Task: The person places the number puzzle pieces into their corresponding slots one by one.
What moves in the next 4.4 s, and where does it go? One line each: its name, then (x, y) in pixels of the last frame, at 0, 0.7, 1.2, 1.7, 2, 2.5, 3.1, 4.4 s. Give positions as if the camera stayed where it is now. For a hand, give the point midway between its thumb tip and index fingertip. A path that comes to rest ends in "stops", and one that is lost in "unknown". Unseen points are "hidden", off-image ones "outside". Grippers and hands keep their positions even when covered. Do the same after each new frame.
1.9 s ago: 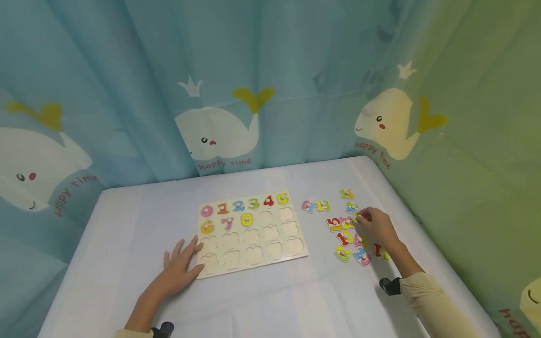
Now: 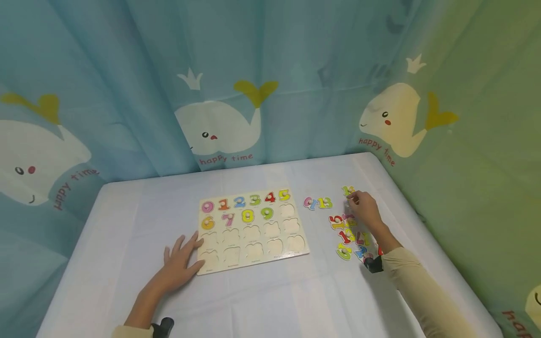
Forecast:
blue and pink number 10 puzzle piece: (311, 203) (289, 211) stops
yellow and red number 11 puzzle piece: (381, 251) (381, 251) (381, 251) (381, 251) (385, 253) (383, 257) (319, 232) (207, 240)
right hand: (346, 201) (294, 209) (296, 209) (372, 239) (381, 253) (384, 258) (320, 235) (210, 243)

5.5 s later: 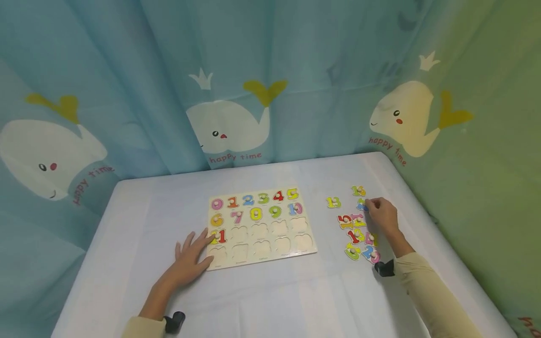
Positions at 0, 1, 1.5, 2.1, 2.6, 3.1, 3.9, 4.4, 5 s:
green and blue number 12 puzzle piece: (363, 205) (238, 234) stops
green and yellow number 13 puzzle piece: (334, 202) (334, 202) (334, 202) (325, 203) (264, 230) (259, 230) stops
right hand: (368, 203) (237, 234) (304, 214) (324, 204) (266, 230) (260, 232) (348, 217) (361, 222) (351, 218)

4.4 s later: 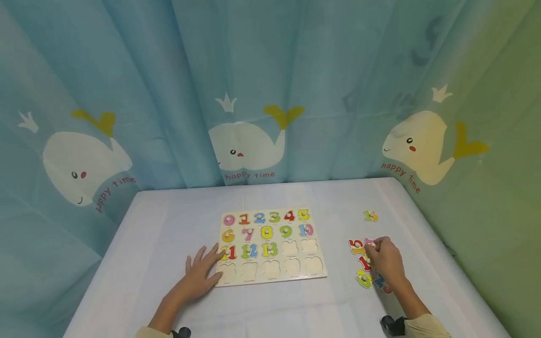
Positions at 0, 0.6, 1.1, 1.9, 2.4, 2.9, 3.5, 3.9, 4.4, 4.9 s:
pink and yellow number 14 puzzle piece: (371, 244) (363, 240) (293, 247) stops
orange and red number 15 puzzle piece: (357, 246) (357, 246) (357, 246) (354, 246) (309, 245) stops
green and orange number 16 puzzle piece: (371, 216) (371, 216) (371, 216) (371, 216) (371, 216) (371, 216) (371, 215) (304, 229) (225, 272) (228, 272)
right hand: (373, 248) (363, 243) (295, 250) (352, 247) (309, 247) (354, 245) (374, 215) (322, 223) (222, 275) (255, 267)

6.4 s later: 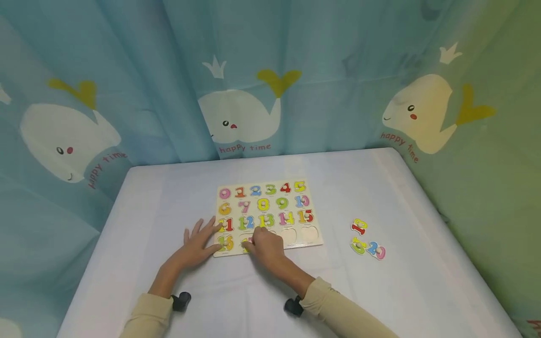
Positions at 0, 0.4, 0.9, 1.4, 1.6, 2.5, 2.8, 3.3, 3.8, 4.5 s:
red and yellow number 18 puzzle piece: (359, 226) (359, 226) (359, 226) (359, 225) (359, 225) (358, 226) (359, 226) (348, 225) (278, 233) (272, 238)
right hand: (251, 244) (247, 244) (338, 232) (359, 226) (361, 226) (361, 231) (359, 227) (347, 225) (280, 234) (271, 240)

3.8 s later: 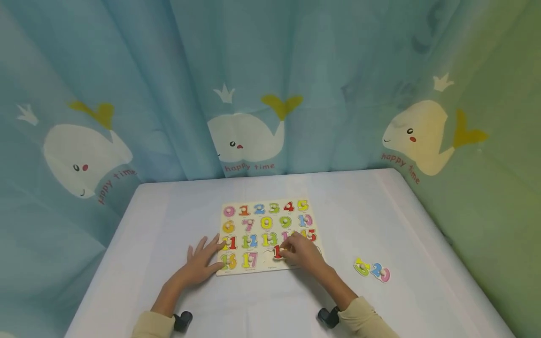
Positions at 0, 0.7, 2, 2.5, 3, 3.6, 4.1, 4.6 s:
red and yellow number 18 puzzle piece: (281, 252) (275, 257) stops
yellow and green number 19 puzzle piece: (362, 268) (362, 268) (293, 255) (292, 255) (292, 255) (292, 255) (292, 255) hidden
blue and pink number 20 puzzle piece: (380, 272) (380, 272) (380, 272) (376, 270) (372, 268) (311, 254) (311, 252) hidden
right hand: (283, 253) (274, 259) (293, 258) unknown

